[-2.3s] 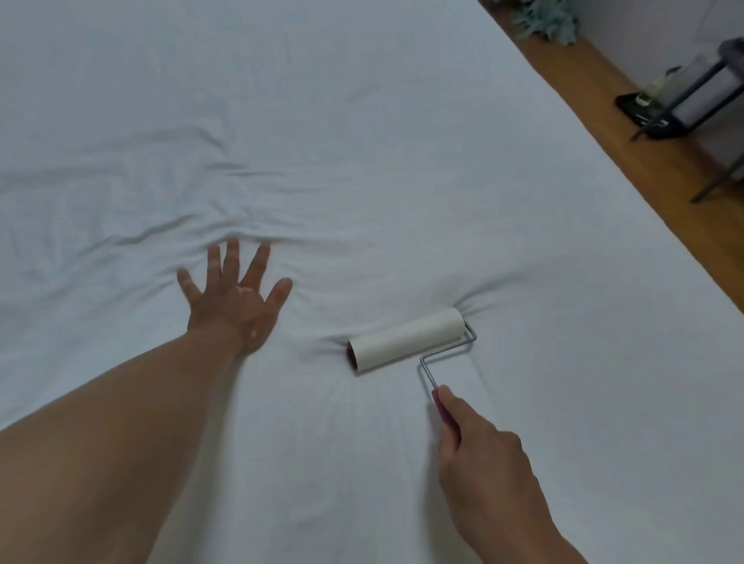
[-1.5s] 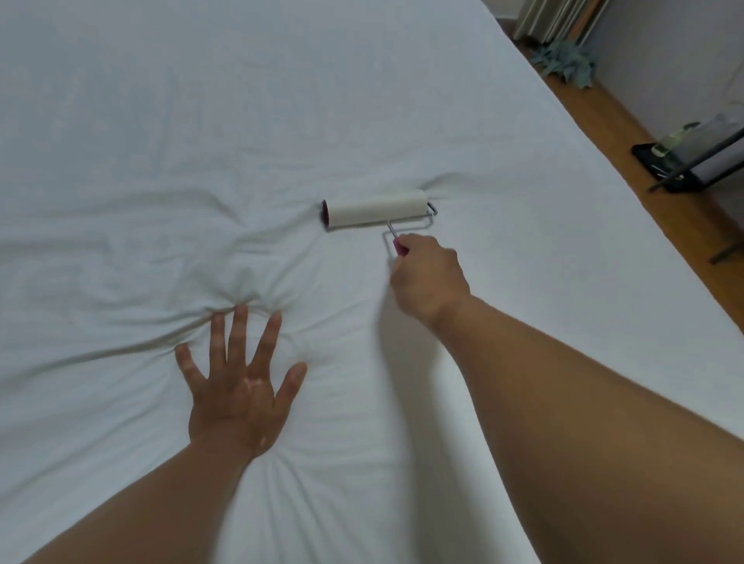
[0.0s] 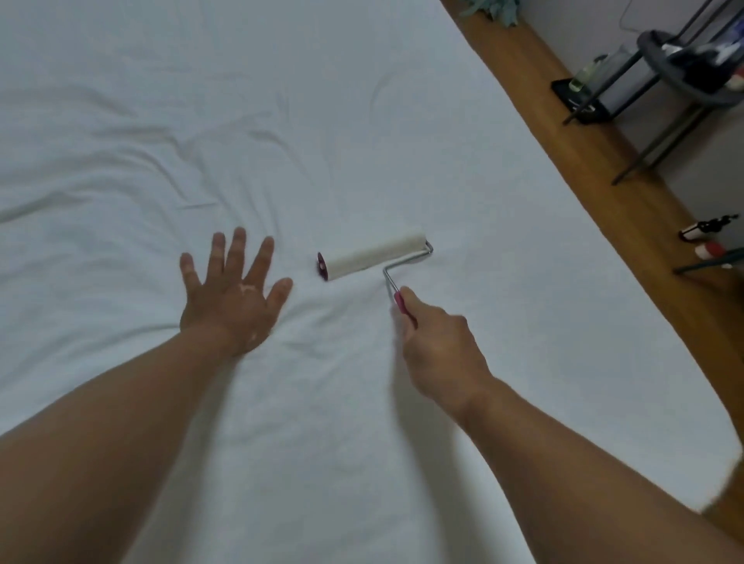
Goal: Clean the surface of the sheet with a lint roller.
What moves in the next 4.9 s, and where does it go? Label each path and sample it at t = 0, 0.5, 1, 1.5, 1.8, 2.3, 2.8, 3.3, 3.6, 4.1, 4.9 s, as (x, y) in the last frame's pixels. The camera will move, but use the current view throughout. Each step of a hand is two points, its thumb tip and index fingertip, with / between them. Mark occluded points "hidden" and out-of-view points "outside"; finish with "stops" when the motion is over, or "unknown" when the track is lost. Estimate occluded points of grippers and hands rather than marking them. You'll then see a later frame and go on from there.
lint roller with pink handle: (375, 257) outside outside (470, 358) (397, 213) (340, 86) (405, 116) (484, 240) (542, 335) (691, 559) (676, 422)
left hand: (284, 275)/(264, 236) (342, 408)/(317, 357) (387, 438)/(359, 386) (328, 301)/(300, 263) (318, 217)/(287, 184) (302, 166)/(278, 136) (305, 170)/(280, 142) (391, 239)/(368, 203) (437, 300)/(419, 262) (493, 407)/(465, 362) (471, 323)/(442, 290)
right hand: (404, 300)/(404, 310) outside outside (507, 420)/(492, 379) (428, 255)/(416, 255) (361, 125)/(355, 129) (434, 144)/(426, 156) (521, 278)/(511, 285) (590, 390)/(570, 368) outside (738, 485)/(701, 452)

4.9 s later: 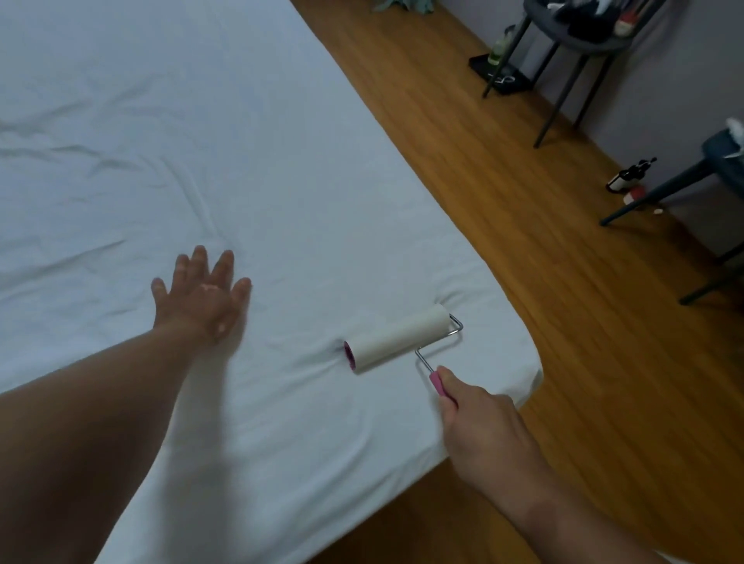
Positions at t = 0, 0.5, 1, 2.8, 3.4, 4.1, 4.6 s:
lint roller with pink handle: (401, 338) (322, 178) (264, 59) (398, 314) (488, 359) (382, 204) (420, 257)
left hand: (242, 278)/(223, 252) (218, 175)/(198, 154) (212, 143)/(192, 119) (300, 292)/(284, 264) (301, 305)/(285, 275) (271, 308)/(236, 294) (260, 269)/(239, 250)
right hand: (441, 387)/(432, 364) (350, 203)/(349, 210) (295, 84)/(294, 95) (456, 363)/(430, 334) (553, 387)/(534, 342) (441, 224)/(433, 230) (491, 275)/(462, 255)

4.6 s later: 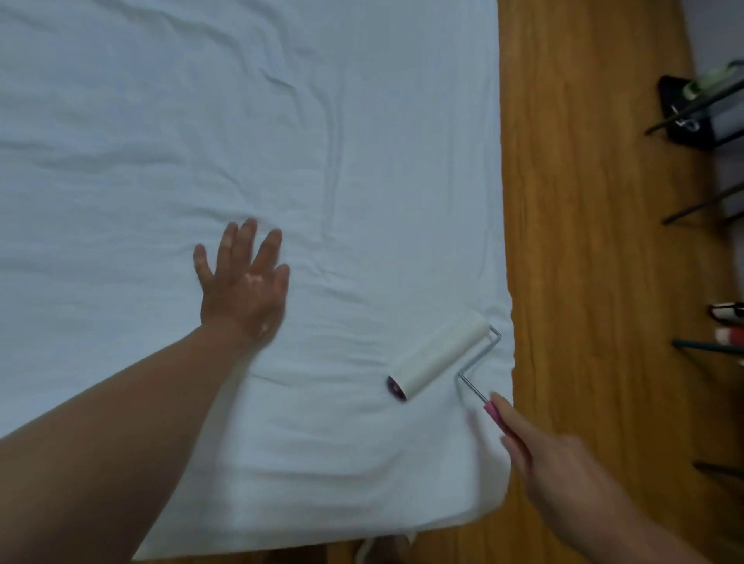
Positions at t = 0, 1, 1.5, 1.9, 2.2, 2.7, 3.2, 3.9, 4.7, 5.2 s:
lint roller with pink handle: (442, 356) (557, 288) (539, 380) (502, 428) (563, 519) outside outside outside outside outside
left hand: (281, 267)/(273, 233) (383, 246)/(367, 213) (398, 443)/(385, 396) outside/(397, 501) outside/(392, 531) outside (681, 536)/(631, 513) outside outside outside
right hand: (501, 429)/(486, 385) (599, 341)/(578, 315) (569, 440)/(551, 409) (536, 455)/(517, 436) outside/(590, 516) outside/(603, 550) outside outside outside outside

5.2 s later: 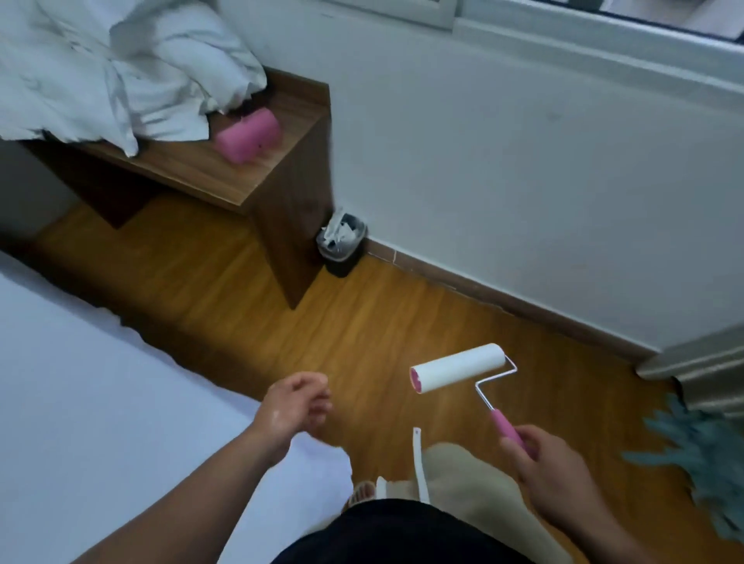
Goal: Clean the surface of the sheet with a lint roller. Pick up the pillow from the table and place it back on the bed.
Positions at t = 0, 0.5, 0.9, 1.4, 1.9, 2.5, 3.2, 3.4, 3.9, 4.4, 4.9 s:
lint roller with pink handle: (462, 369) (381, 157) (314, 88) outside (252, 44) (225, 61) (219, 67) (223, 68) (213, 70) hidden hidden
pink lint roller cover: (248, 136) (248, 136) (248, 136) (248, 126) (241, 127) (238, 123) (234, 117) (234, 109) (204, 78) hidden hidden
left hand: (324, 379)/(328, 385) (298, 264)/(302, 268) (244, 204)/(247, 206) (245, 140)/(223, 127) (240, 148)/(219, 137) (243, 152)/(223, 138) (250, 156)/(230, 143) (251, 151)/(230, 137) (175, 128)/(170, 125) outside outside
right hand: (499, 442)/(500, 438) (417, 193)/(419, 198) (347, 129)/(342, 122) outside/(272, 20) (269, 49)/(267, 52) (230, 74)/(233, 86) (222, 85)/(218, 88) (228, 87)/(222, 86) (218, 51)/(214, 40) outside outside

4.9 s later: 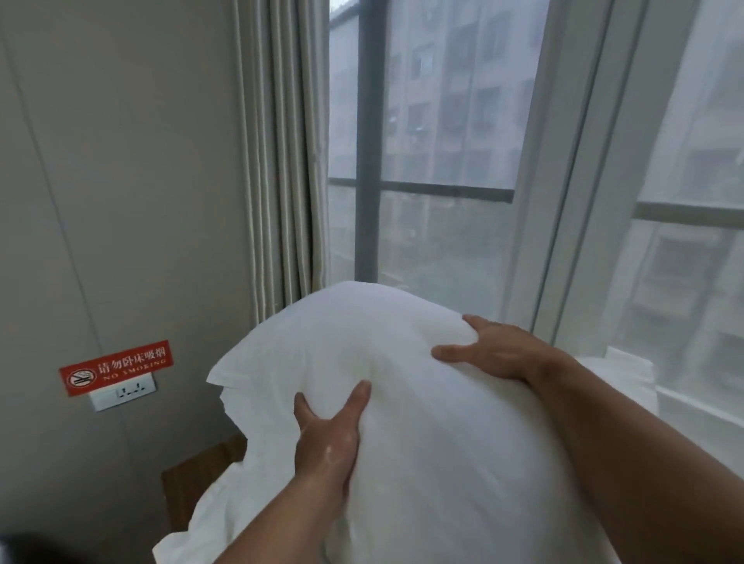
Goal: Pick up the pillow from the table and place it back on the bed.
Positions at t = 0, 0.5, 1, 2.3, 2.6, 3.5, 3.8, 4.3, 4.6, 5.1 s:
white pillow: (430, 424) (356, 356) outside outside outside outside outside outside outside outside
left hand: (364, 375)/(299, 387) (287, 294)/(220, 267) outside outside outside outside outside outside outside (149, 515)/(164, 499)
right hand: (432, 348)/(461, 315) (360, 255)/(380, 200) outside outside outside outside outside outside outside (256, 449)/(290, 419)

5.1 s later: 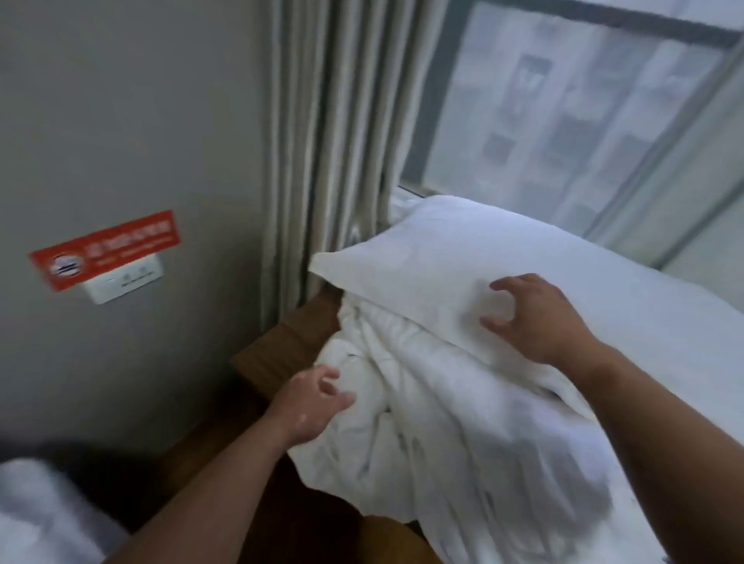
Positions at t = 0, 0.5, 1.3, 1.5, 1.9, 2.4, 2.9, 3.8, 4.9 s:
white pillow: (546, 285) (594, 319) (734, 484) hidden hidden hidden hidden hidden hidden
left hand: (354, 399)/(341, 382) (570, 311)/(489, 318) outside/(568, 494) unknown
right hand: (478, 322)/(491, 289) (622, 297)/(619, 266) outside/(739, 307) unknown

